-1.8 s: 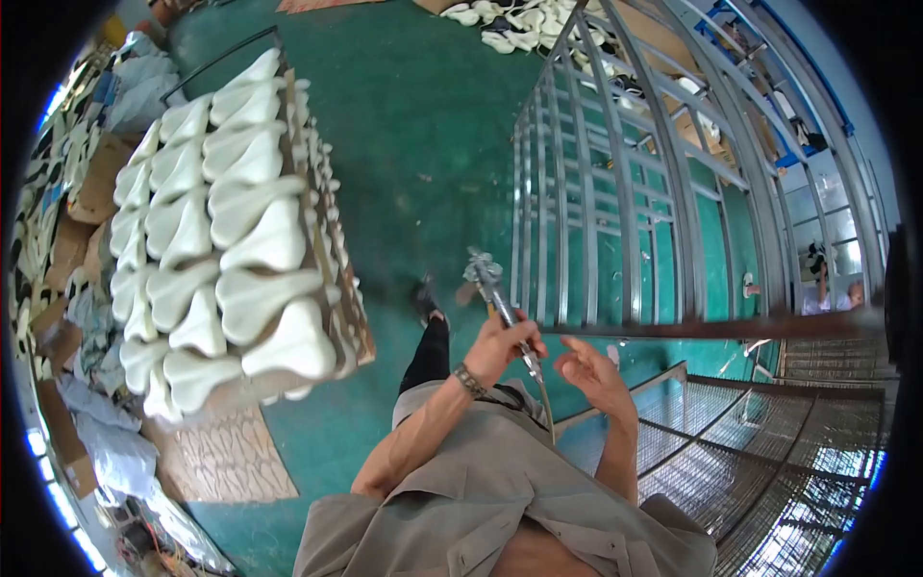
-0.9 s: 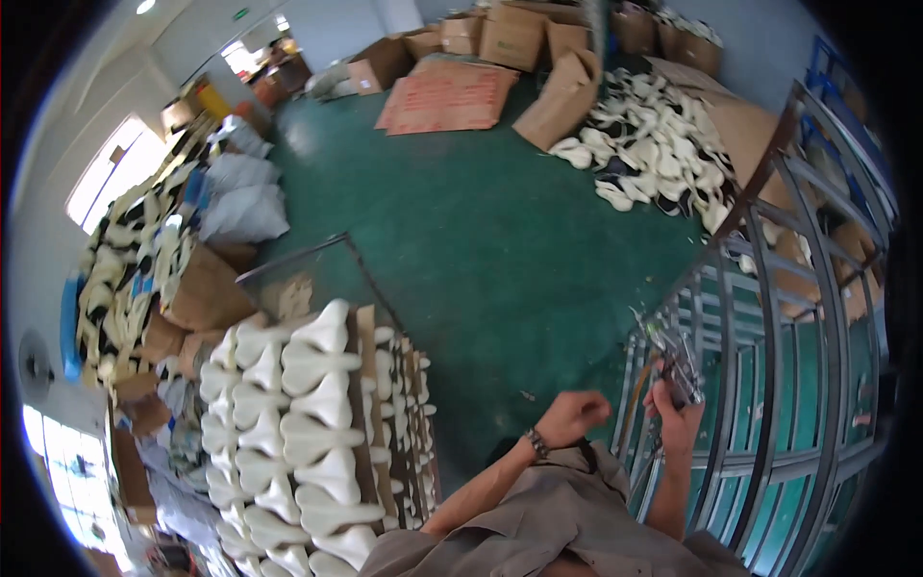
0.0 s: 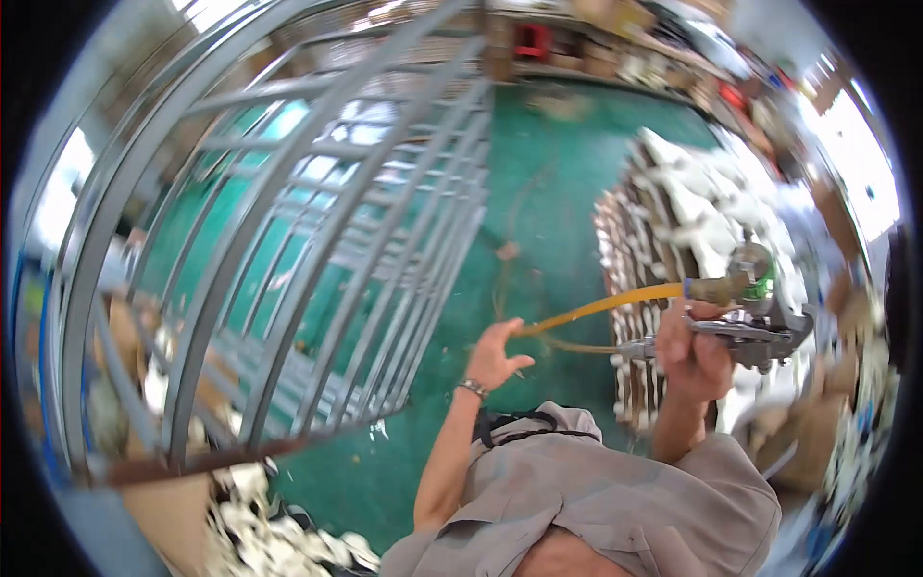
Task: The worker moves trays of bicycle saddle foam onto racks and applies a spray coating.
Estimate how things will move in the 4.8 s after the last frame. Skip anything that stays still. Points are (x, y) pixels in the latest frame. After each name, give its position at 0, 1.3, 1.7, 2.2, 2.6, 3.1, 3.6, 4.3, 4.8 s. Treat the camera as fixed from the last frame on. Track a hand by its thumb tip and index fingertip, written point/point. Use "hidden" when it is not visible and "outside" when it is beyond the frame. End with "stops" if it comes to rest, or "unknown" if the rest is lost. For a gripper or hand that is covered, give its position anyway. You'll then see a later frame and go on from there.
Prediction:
metal spray gun with green collar: (747, 320) (861, 296) (772, 163) (676, 75) (679, 71) (694, 82) (687, 81) (661, 156) (645, 159)
pair of yellowish hoses: (555, 329) (594, 197) (593, 151) (608, 129) (612, 116) (617, 116) (621, 115) (623, 126) (626, 137)
left hand: (528, 355)/(519, 325) (556, 231)/(554, 229) (541, 191)/(528, 188) (566, 176)/(561, 173) (573, 165)/(568, 161) (579, 164)/(575, 159) (597, 159)/(582, 160) (632, 135)/(645, 136) (649, 143)/(666, 139)
right hand: (712, 345)/(692, 302) (871, 276)/(887, 270) (755, 153)/(776, 172) (666, 73)/(685, 82) (669, 62)/(691, 82) (682, 76)/(704, 89) (681, 83)/(699, 85) (661, 159)/(671, 162) (643, 161)/(652, 165)

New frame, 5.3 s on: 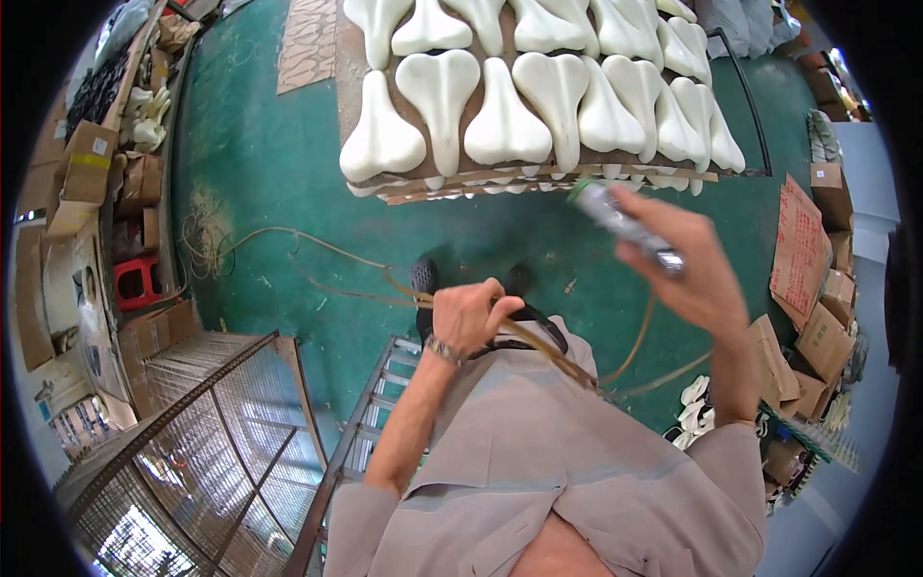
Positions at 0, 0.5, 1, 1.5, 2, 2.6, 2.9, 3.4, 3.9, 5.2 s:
metal spray gun with green collar: (629, 226) (706, 287) (673, 309) (722, 329) (777, 243) (800, 225) (801, 230) (813, 234) (814, 268) (834, 221)
pair of yellowish hoses: (516, 332) (524, 310) (521, 303) (577, 318) (621, 288) (655, 275) (666, 277) (683, 271) (700, 276) (734, 260)
left hand: (523, 304)/(498, 299) (532, 321)/(500, 319) (532, 317)/(500, 320) (566, 326)/(534, 331) (597, 301)/(570, 309) (632, 286)/(602, 295) (639, 286)/(610, 297) (651, 283)/(624, 292) (668, 288)/(641, 297) (699, 268)/(674, 281)
right hand: (628, 251)/(618, 189) (684, 342)/(703, 223) (670, 337)/(653, 250) (725, 343)/(706, 272) (771, 265)/(775, 193) (804, 250)/(794, 184) (792, 253)/(798, 182) (807, 258)/(809, 190) (814, 281)/(809, 227) (830, 238)/(830, 186)

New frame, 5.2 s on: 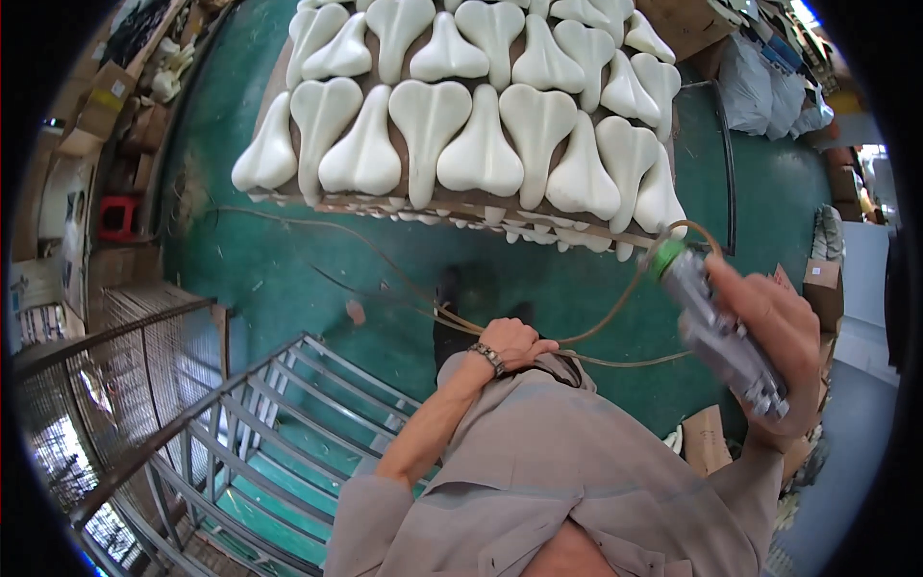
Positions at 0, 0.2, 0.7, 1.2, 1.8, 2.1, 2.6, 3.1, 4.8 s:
metal spray gun with green collar: (714, 325) (683, 359) (702, 347) (749, 323) (746, 288) (745, 294) (734, 341) (763, 357) (800, 348)
pair of yellowish hoses: (560, 346) (562, 353) (564, 351) (565, 367) (577, 345) (582, 344) (590, 342) (615, 352) (684, 354)
left hand: (558, 345)/(528, 352) (559, 351)/(531, 358) (560, 351)/(531, 358) (578, 348)/(544, 345) (565, 346)/(535, 352) (566, 347)/(535, 354) (572, 347)/(540, 353) (592, 353)/(559, 358) (653, 357)/(622, 362)
right hand: (702, 354)/(715, 252) (677, 388)/(670, 300) (691, 387)/(705, 279) (732, 351)/(725, 281) (742, 324)/(748, 238) (740, 334)/(746, 245) (728, 367)/(729, 289) (752, 381)/(765, 317) (805, 374)/(796, 320)

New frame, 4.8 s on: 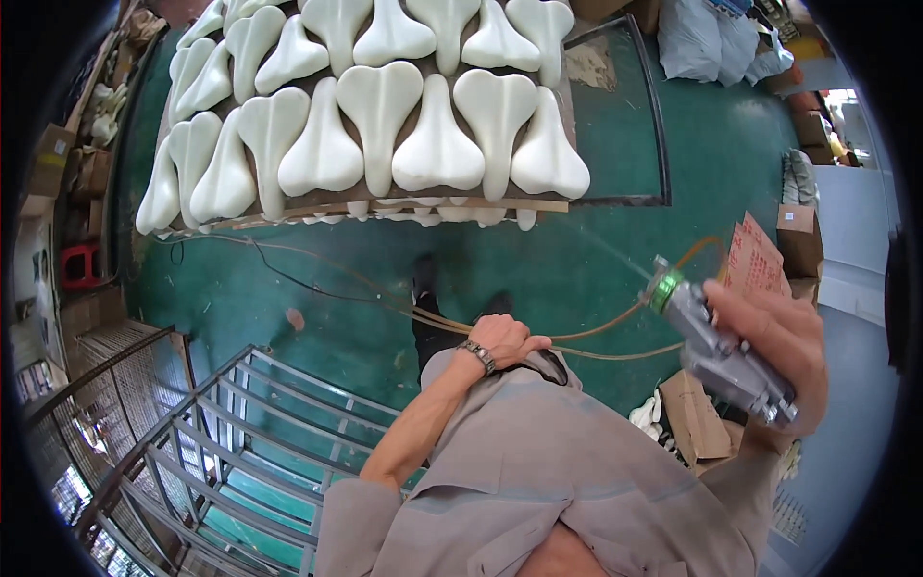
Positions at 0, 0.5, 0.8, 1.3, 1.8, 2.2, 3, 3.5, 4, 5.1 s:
metal spray gun with green collar: (717, 343) (728, 351) (714, 372) (757, 328) (747, 366) (755, 370) (771, 376) (773, 408) (713, 389) (767, 342)
pair of yellowish hoses: (555, 342) (569, 340) (575, 345) (589, 340) (602, 338) (608, 343) (635, 352) (650, 366) (721, 393) hidden
left hand: (549, 339)/(518, 347) (561, 339)/(529, 346) (562, 341)/(531, 347) (566, 341)/(534, 347) (571, 338)/(537, 344) (576, 341)/(543, 346) (591, 351)/(556, 355) (591, 357)/(559, 362) (538, 309)/(536, 301) (759, 360)/(755, 352)
right hand: (721, 398)/(712, 289) (723, 372)/(737, 281) (713, 385)/(716, 309) (757, 352)/(757, 290) (749, 373)/(755, 303) (752, 383)/(761, 324) (774, 397)/(776, 334) (764, 414)/(783, 370) (698, 409)/(726, 377) (760, 385)/(759, 383)

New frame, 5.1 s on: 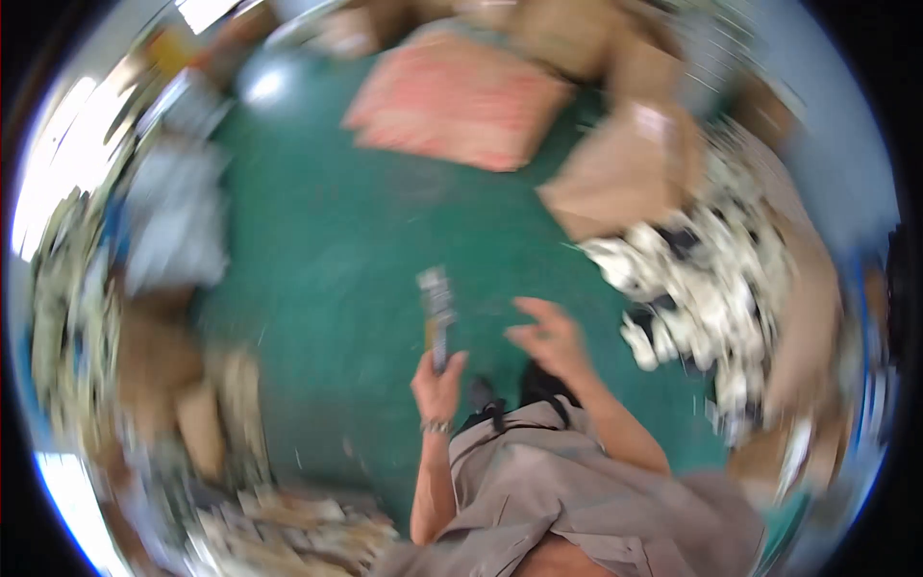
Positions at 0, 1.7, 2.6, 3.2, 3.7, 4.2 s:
metal spray gun with green collar: (437, 313) (499, 94) (532, 102) (525, 141) (527, 247) (580, 496)
pair of yellowish hoses: hidden hidden hidden (536, 176) (531, 251) (489, 387)
large open cardboard box with green print: (562, 36) (562, 36) (608, 13) (564, 45) (491, 92) (437, 180)
left hand: (470, 350)/(458, 352) (513, 99)/(513, 107) (564, 106)/(567, 115) (548, 135)/(556, 148) (547, 217)/(558, 226) (561, 431)/(567, 430)
right hand: (527, 333)/(534, 303) (622, 66)/(624, 66) (615, 1)/(617, 2) (552, 35)/(553, 32) (509, 109)/(506, 108) (443, 184)/(444, 181)

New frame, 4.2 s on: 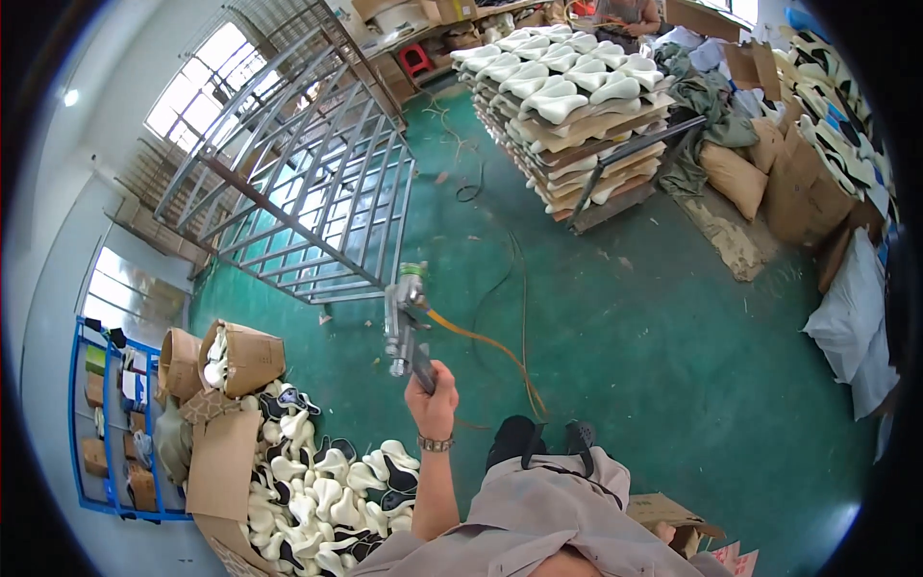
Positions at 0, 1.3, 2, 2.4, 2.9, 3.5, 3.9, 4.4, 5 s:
metal spray gun with green collar: (408, 326) (422, 83) (357, 55) (429, 107) (372, 201) (383, 255) (383, 71) (400, 226) (404, 324)
pair of yellowish hoses: (522, 375) (485, 148) (402, 121) (419, 134) (394, 172) (399, 160) (350, 73) (403, 173) (410, 235)
large open cardboard box with green print: (671, 525) (594, 451) (453, 359) (450, 368) stops
left hand: (448, 369)/(445, 371) (423, 112)/(426, 118) (371, 66)/(377, 69) (411, 128)/(412, 127) (391, 183)/(397, 182) (409, 140)/(407, 144) (417, 113)/(432, 109) (413, 176)/(416, 176) (399, 200)/(406, 198)
right hand: (660, 524)/(661, 527) (514, 418)/(516, 421) (382, 309)/(387, 316) (400, 149)/(433, 148) (374, 205)/(377, 193) (378, 261)/(377, 259) (384, 62)/(383, 65) (398, 230)/(401, 224) (398, 344)/(398, 343)

